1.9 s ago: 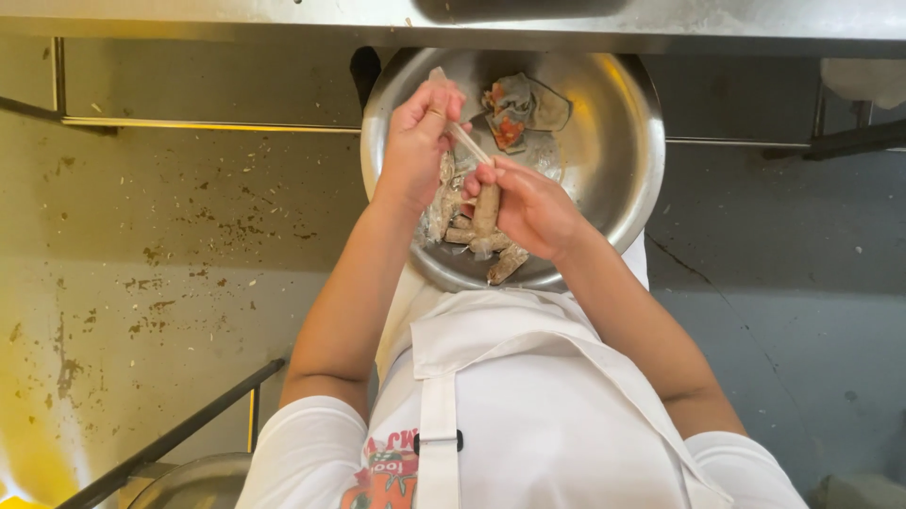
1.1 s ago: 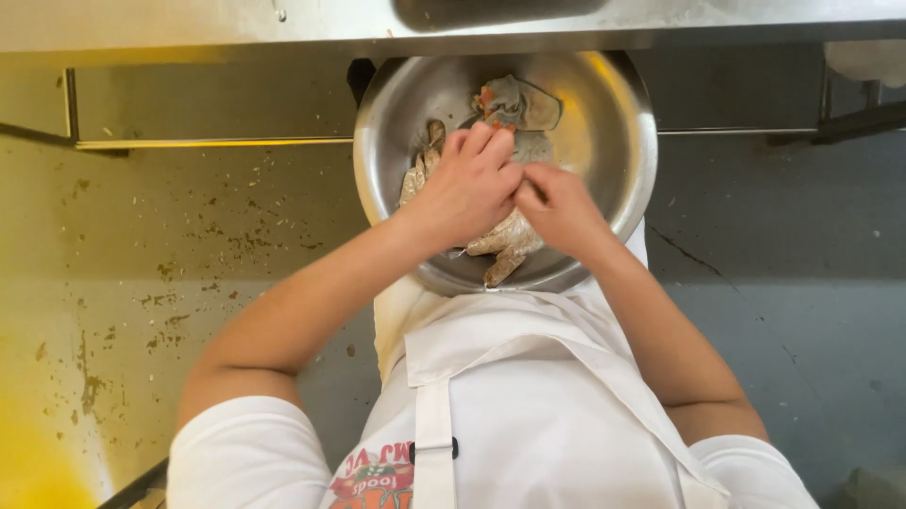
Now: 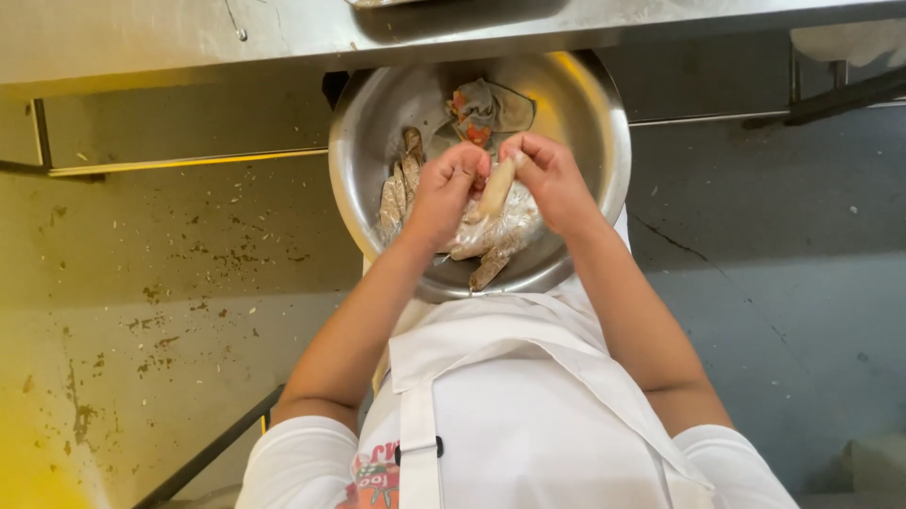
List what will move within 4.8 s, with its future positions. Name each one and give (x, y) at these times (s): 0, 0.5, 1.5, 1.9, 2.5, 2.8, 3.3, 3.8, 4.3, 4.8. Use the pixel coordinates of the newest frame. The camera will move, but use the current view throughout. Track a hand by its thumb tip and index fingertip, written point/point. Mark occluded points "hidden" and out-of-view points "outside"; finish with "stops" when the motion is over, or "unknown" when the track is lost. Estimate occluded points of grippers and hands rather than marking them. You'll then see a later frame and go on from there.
plastic-wrapped sausage: (497, 188) (494, 190) (492, 162) (517, 194) (516, 205) (500, 219) (511, 205) (507, 132) (530, 151) hidden
grey cloth with orange print: (488, 110) (488, 110) (488, 110) (488, 110) (488, 110) (488, 110) (488, 110) (515, 125) (514, 114) (500, 117)
left hand: (482, 151)/(494, 173) (413, 125)/(416, 105) (476, 142)/(489, 143) (293, 7)/outside (499, 201)/(495, 200) (495, 208)/(496, 202) (507, 144)/(506, 141) (512, 133)/(515, 123) (526, 153)/(513, 89) (376, 131)/(381, 90)
right hand: (506, 148)/(503, 154) (520, 174)/(518, 173) (509, 148)/(505, 148) (533, 179)/(533, 174) (512, 197)/(514, 185) (500, 203)/(506, 194) (518, 179)/(509, 177) (519, 142)/(527, 158) (540, 134)/(526, 131) (418, 209)/(409, 204)

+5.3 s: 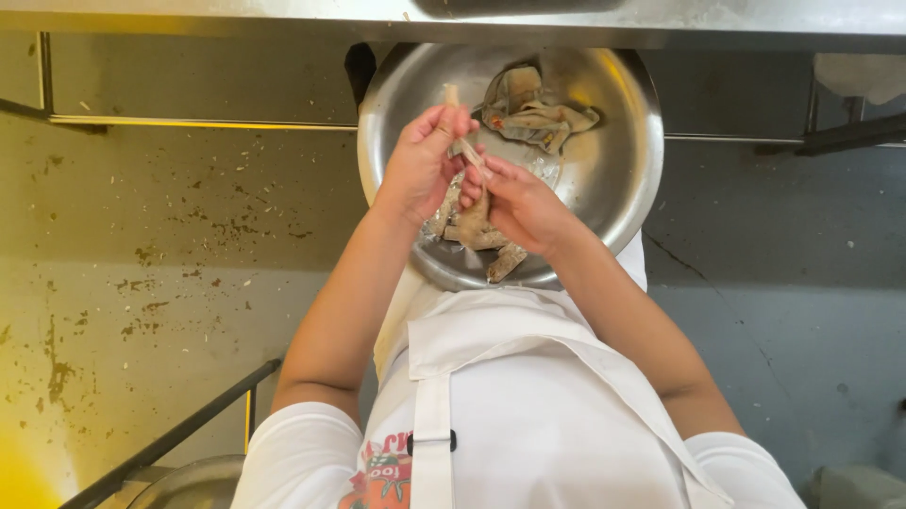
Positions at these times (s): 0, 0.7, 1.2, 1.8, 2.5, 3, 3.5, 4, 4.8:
plastic-wrapped sausage: (476, 212) (518, 218) (687, 190) (535, 134) (527, 214) (531, 212) (549, 203) hidden hidden
grey cloth with orange print: (535, 110) (535, 110) (535, 110) (535, 110) (535, 110) (535, 110) (544, 113) (591, 153) (565, 153)
left hand: (452, 105)/(462, 133) (490, 199)/(502, 179) outside/(565, 12) (545, 163)/(553, 179) (525, 199)/(526, 197) (529, 194)/(531, 188) (514, 125)/(516, 112) (587, 156)/(587, 142) (428, 21)/outside
right hand: (479, 172)/(470, 180) (507, 188)/(505, 207) (689, 160)/(666, 176) (573, 131)/(564, 133) (528, 199)/(529, 191) (537, 195)/(541, 185) (559, 172)/(548, 174) (587, 186)/(581, 184) (442, 188)/(442, 181)

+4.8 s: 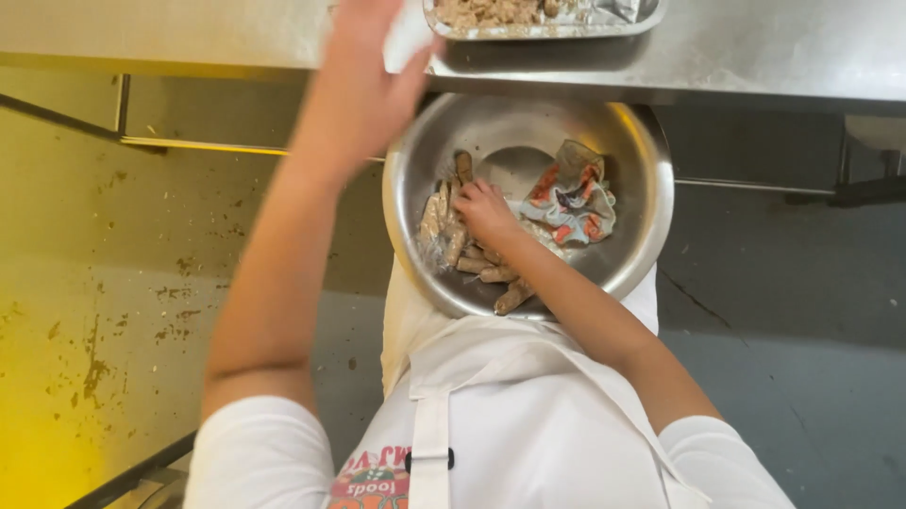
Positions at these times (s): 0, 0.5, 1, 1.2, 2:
plastic-wrapped sausage: (456, 238) (490, 228) (513, 251) (519, 246) (666, 235)
left hand: (443, 75)/(449, 42) (484, 164)/(498, 170) (440, 129)/(450, 119) (492, 204)/(513, 182) (541, 37)/(534, 25)
right hand: (459, 216)/(459, 210) (488, 179)/(482, 182) (509, 224)/(507, 239) (510, 214)/(509, 229) (643, 212)/(627, 214)

